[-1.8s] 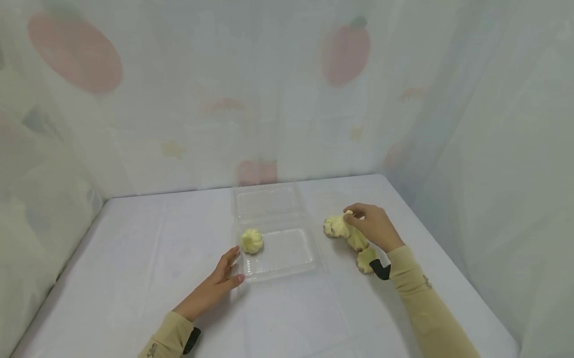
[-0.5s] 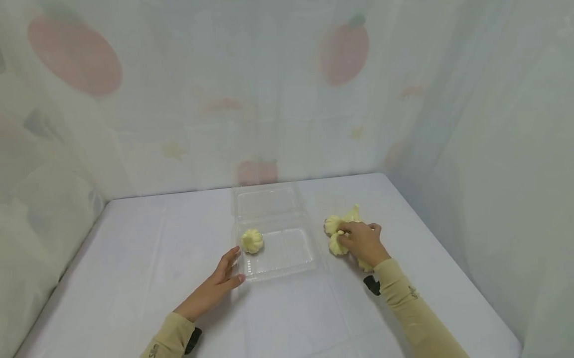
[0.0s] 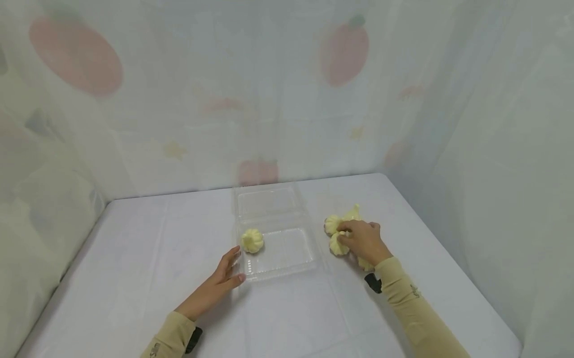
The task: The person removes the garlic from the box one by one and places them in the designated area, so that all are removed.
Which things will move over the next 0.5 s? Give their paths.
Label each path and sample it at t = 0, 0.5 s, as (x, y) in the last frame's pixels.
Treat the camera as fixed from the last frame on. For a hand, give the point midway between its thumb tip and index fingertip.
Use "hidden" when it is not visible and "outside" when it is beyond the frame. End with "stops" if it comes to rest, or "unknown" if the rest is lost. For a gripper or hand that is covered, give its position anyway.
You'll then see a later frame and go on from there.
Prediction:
right hand: (332, 234) (328, 212)

